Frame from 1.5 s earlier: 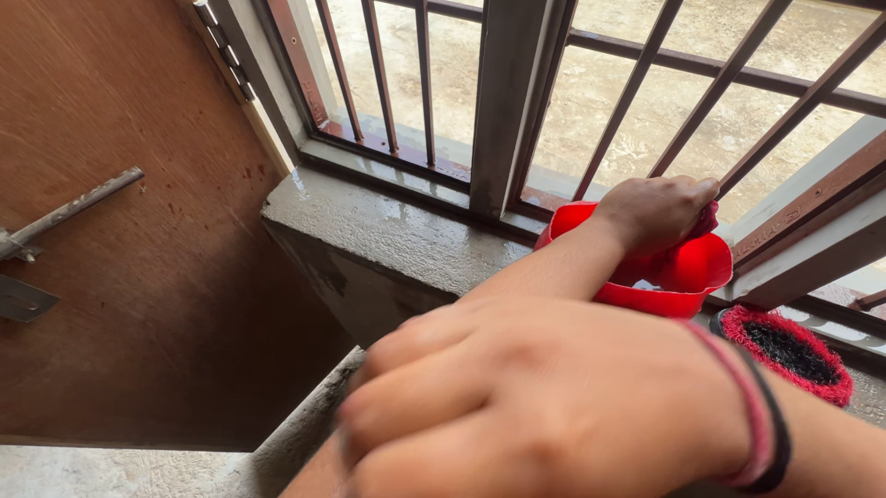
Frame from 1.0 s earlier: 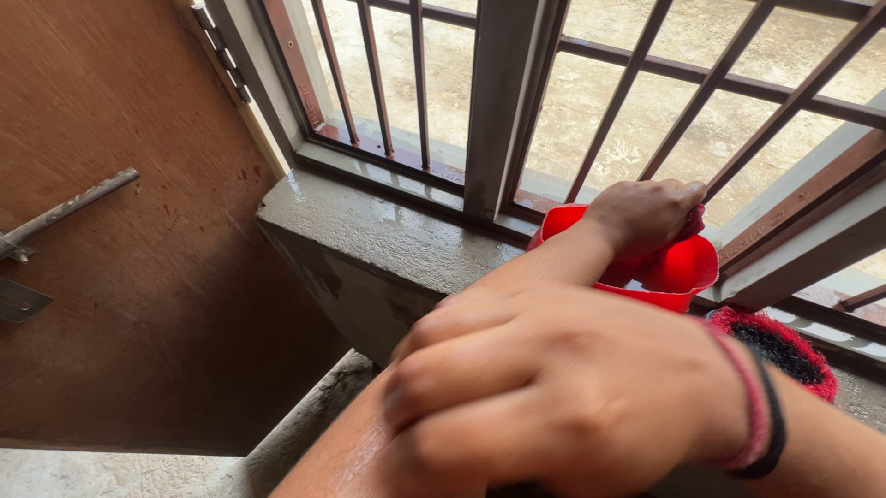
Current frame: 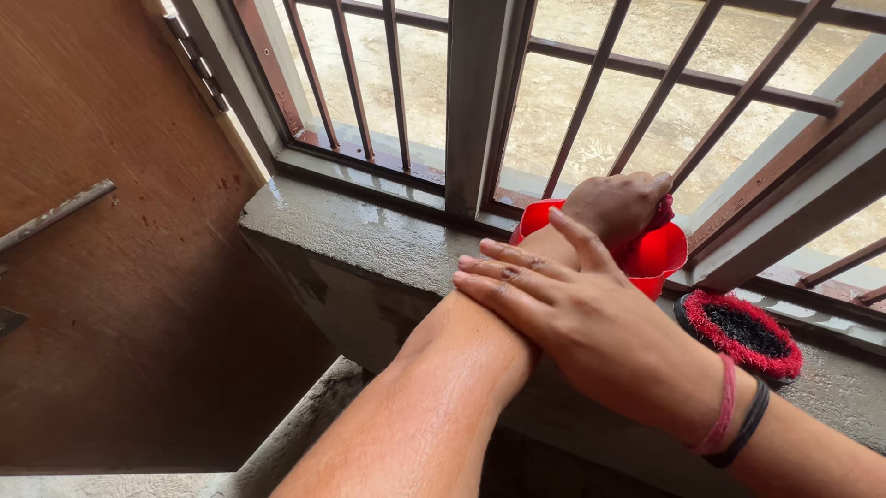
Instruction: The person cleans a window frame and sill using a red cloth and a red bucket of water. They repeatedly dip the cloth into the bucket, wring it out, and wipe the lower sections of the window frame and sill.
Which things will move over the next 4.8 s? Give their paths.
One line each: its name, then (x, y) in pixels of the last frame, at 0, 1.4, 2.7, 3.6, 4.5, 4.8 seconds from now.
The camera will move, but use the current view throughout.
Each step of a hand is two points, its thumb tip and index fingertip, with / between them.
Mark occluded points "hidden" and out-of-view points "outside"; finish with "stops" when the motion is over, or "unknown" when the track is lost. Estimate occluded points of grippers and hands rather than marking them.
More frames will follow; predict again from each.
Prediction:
red cloth: (662, 212) (585, 258) (666, 76) hidden hidden (585, 252)
left hand: (664, 199)/(656, 190) (553, 273)/(555, 276) outside (545, 283)/(544, 289) (543, 279)/(544, 287) (558, 257)/(564, 242)
right hand: (523, 316)/(460, 275) (582, 259)/(574, 255) (660, 66)/(685, 24) (593, 304)/(595, 312) (578, 302)/(578, 302) (596, 252)/(582, 250)

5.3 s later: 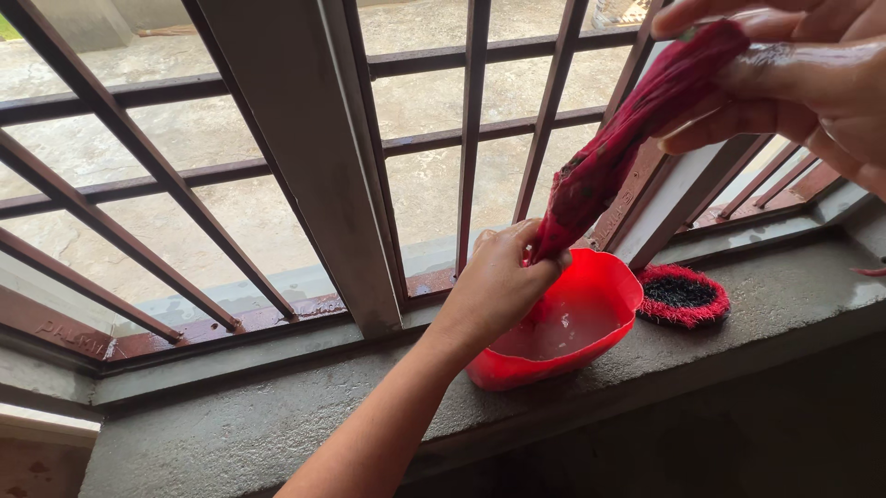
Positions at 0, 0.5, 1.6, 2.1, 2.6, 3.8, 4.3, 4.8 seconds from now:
red cloth: (623, 138) (568, 319) (597, 236) (567, 302) hidden hidden (552, 285) (563, 261)
left hand: (566, 257)/(560, 243) (542, 323)/(539, 323) (618, 170)/(635, 146) (528, 324)/(530, 322) (525, 348)/(523, 346) (537, 338)/(524, 343) (561, 320)/(541, 247) (551, 292)/(536, 262)
right hand: (707, 66)/(658, 56) (588, 314)/(565, 306) (565, 315)/(543, 295) (566, 314)/(556, 302) (541, 339)/(529, 331) (539, 341)/(540, 327) (564, 296)/(558, 273) (584, 265)/(595, 224)

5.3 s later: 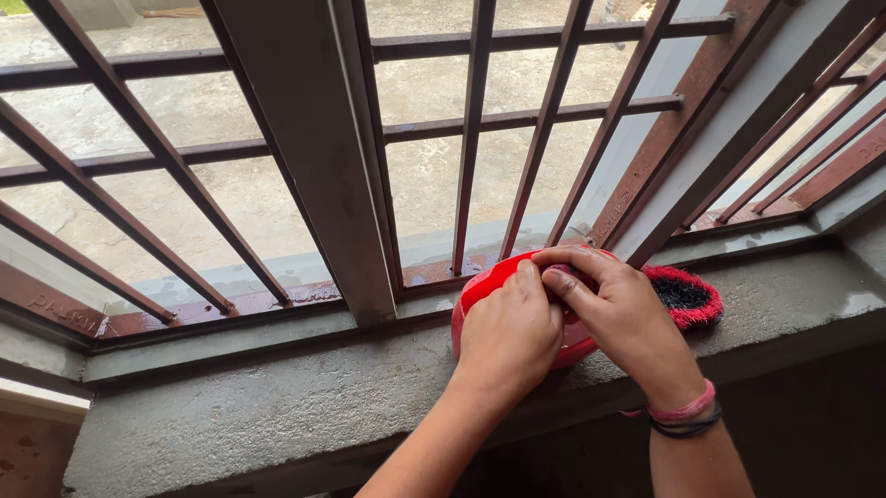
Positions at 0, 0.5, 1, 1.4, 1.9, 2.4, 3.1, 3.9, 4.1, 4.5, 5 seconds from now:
red cloth: (561, 281) (560, 290) (557, 291) (554, 291) (566, 280) (580, 268) (555, 278) (558, 281) (558, 283) (559, 285) (563, 290)
left hand: (551, 297)/(526, 276) (540, 311)/(528, 292) (543, 338)/(535, 338) (531, 320)/(517, 308) (526, 346)/(521, 347) (579, 314)/(570, 262) (537, 296)/(537, 281) (538, 295)/(536, 283) (542, 297)/(537, 278) (547, 299)/(538, 280) (553, 297)/(546, 272)
right hand: (551, 274)/(538, 260) (545, 290)/(535, 269) (545, 321)/(542, 320) (550, 301)/(536, 281) (539, 337)/(527, 330) (561, 277)/(566, 264) (562, 298)/(541, 245) (579, 293)/(548, 252) (576, 298)/(547, 253) (574, 301)/(549, 255) (585, 304)/(565, 259)

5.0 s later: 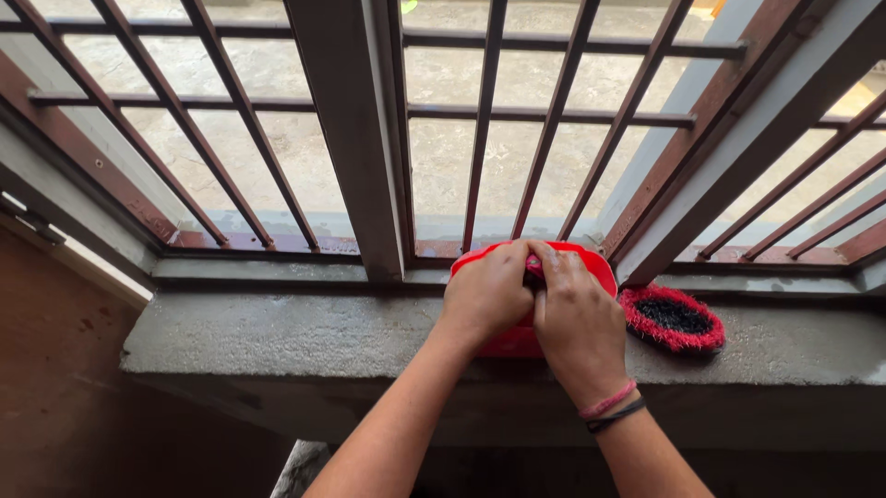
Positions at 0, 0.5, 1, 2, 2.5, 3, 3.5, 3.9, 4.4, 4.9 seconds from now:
red cloth: (534, 268) (542, 272) (451, 265) (300, 152) (310, 156) (317, 180) (265, 124) (278, 172) (263, 80) (271, 96)
left hand: (525, 275)/(527, 253) (531, 283)/(533, 261) (434, 277)/(441, 237) (301, 180)/(325, 172) (312, 183)/(328, 181) (313, 184)/(330, 187) (331, 201)/(347, 196) (245, 191)/(278, 175) (240, 88)/(234, 50) (257, 124)/(251, 85)
right hand: (547, 283)/(538, 239) (553, 288)/(541, 244) (459, 289)/(442, 238) (268, 145)/(293, 124) (279, 142)/(298, 129) (288, 172)/(303, 152) (229, 120)/(223, 74) (235, 144)/(242, 110) (270, 117)/(281, 67) (267, 129)/(282, 70)

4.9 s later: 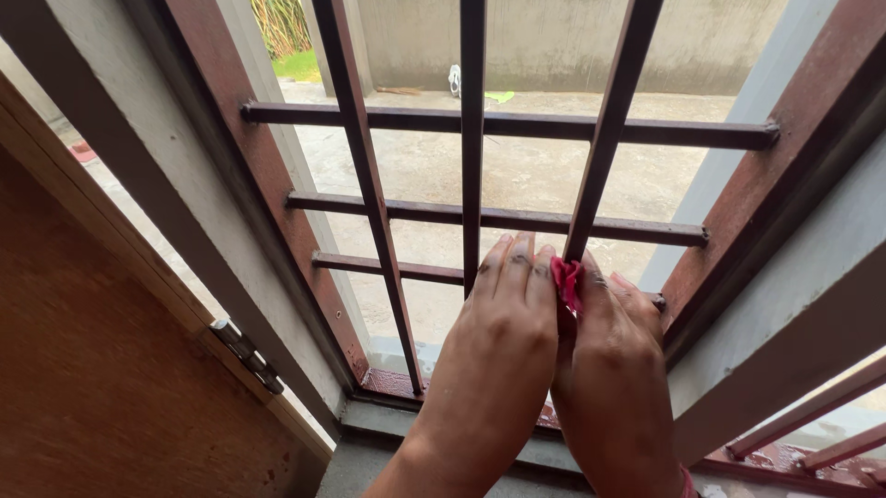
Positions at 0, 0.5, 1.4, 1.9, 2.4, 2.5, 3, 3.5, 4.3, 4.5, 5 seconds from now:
red cloth: (565, 284) (564, 285) (546, 320) (552, 327) (464, 268) (462, 253) (466, 271) (456, 281) (513, 364) (585, 353) (569, 290)
left hand: (542, 314)/(539, 266) (531, 321)/(534, 287) (515, 335)/(535, 282) (518, 347)/(526, 303) (464, 278)/(452, 232) (465, 279)/(458, 241) (456, 289)/(466, 266) (456, 304)/(460, 272) (515, 383)/(529, 336) (539, 379)/(577, 334) (536, 336)/(532, 276)
right hand: (550, 320)/(587, 257) (543, 334)/(591, 246) (537, 343)/(582, 252) (545, 347)/(584, 259) (544, 349)/(588, 243) (545, 347)/(590, 241) (544, 344)/(597, 246) (547, 331)/(602, 242) (543, 397)/(555, 332) (603, 348)/(601, 306) (579, 310)/(561, 276)

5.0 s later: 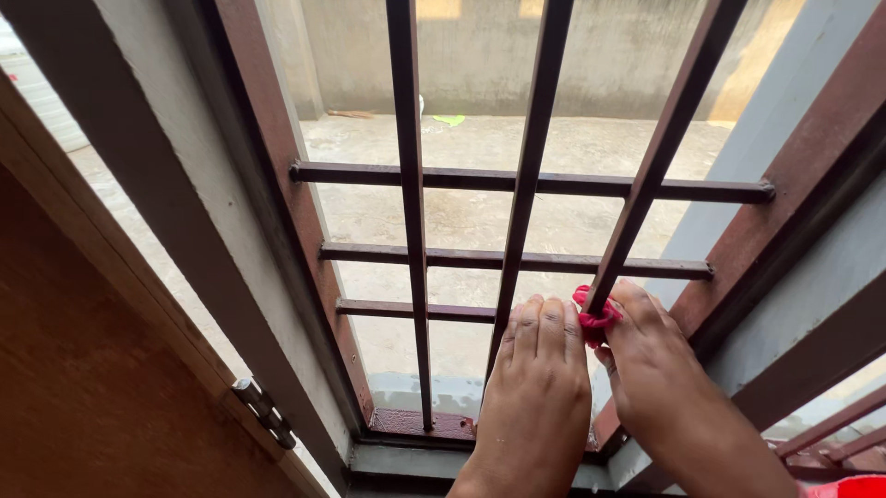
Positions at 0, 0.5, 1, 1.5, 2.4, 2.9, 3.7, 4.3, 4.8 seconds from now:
red cloth: (595, 315) (608, 346) (594, 337) (601, 358) (562, 382) (520, 432) (571, 369) (555, 372) (585, 349)
left hand: (570, 364)/(559, 305) (556, 384)/(560, 320) (558, 377)/(561, 317) (558, 440)/(554, 372) (543, 377)/(564, 366) (535, 460)/(521, 419) (576, 388)/(571, 394) (548, 404)/(549, 350) (615, 383)/(588, 365)
right hand: (607, 334)/(583, 303) (631, 383)/(609, 339) (600, 351)/(605, 308) (608, 377)/(610, 349) (560, 372)/(569, 347) (535, 428)/(541, 401) (550, 419)/(548, 403) (575, 376)/(570, 351) (582, 404)/(580, 363)

